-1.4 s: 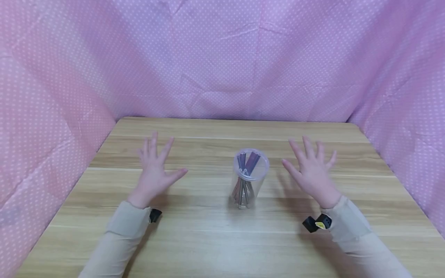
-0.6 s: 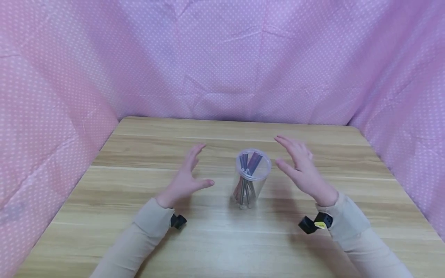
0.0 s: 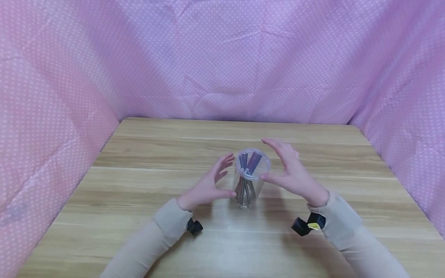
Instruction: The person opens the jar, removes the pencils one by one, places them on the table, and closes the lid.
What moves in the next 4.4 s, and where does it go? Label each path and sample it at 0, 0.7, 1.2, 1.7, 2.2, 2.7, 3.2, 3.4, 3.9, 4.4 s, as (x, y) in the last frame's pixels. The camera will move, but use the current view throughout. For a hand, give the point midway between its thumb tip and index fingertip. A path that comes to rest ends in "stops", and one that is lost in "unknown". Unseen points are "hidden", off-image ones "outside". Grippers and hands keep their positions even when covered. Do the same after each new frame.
left hand: (233, 175) (246, 177) (246, 177) (247, 179) (248, 179) (247, 180) stops
right hand: (261, 158) (255, 164) stops

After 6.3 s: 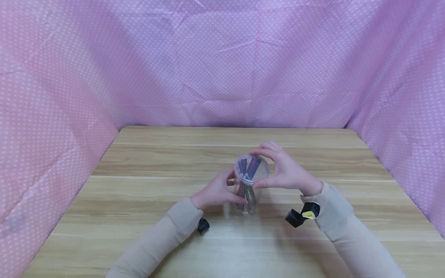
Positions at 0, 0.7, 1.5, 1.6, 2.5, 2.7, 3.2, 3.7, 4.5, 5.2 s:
right hand: (250, 172) (250, 170) (251, 172) (251, 171) (249, 168) (250, 164) (250, 170) (249, 169) (247, 166) (249, 159)

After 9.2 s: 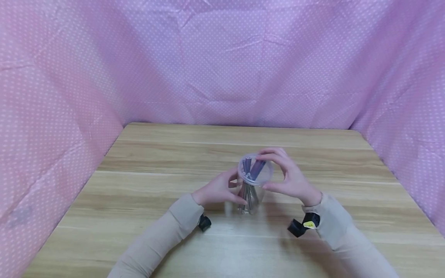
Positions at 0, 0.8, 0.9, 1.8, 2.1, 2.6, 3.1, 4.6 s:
clear round plastic lid: (256, 168) (254, 168) (255, 168) (256, 170) (257, 171) (258, 171) (253, 167) (289, 172)
right hand: (258, 173) (255, 172) (255, 173) (255, 177) (253, 182) (254, 180) (252, 175) (287, 176)

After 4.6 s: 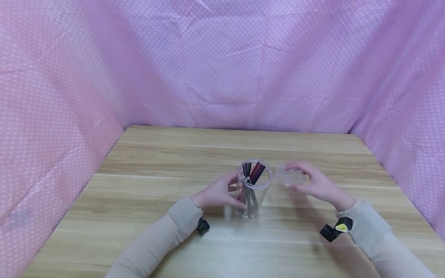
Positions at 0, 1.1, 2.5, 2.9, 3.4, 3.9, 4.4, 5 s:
clear round plastic lid: (290, 175) (271, 191) stops
right hand: (288, 178) (267, 191) (274, 153) (266, 163) (261, 168) (260, 170) (258, 170) (255, 170)

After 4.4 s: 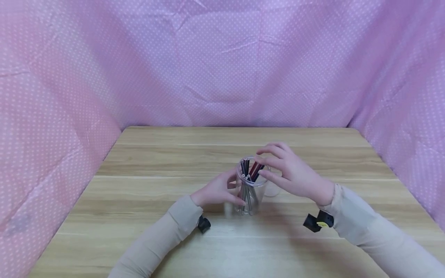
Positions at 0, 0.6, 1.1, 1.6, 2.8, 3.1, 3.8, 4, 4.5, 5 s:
red pencil: (252, 170) (249, 175) (249, 175) (247, 174) (257, 162) (260, 154) (269, 145) (273, 144) (281, 155) (290, 175)
right hand: (256, 168) (253, 168) (253, 170) (251, 169) (268, 133) (272, 126) (290, 111) (293, 113) (287, 123) (288, 143)

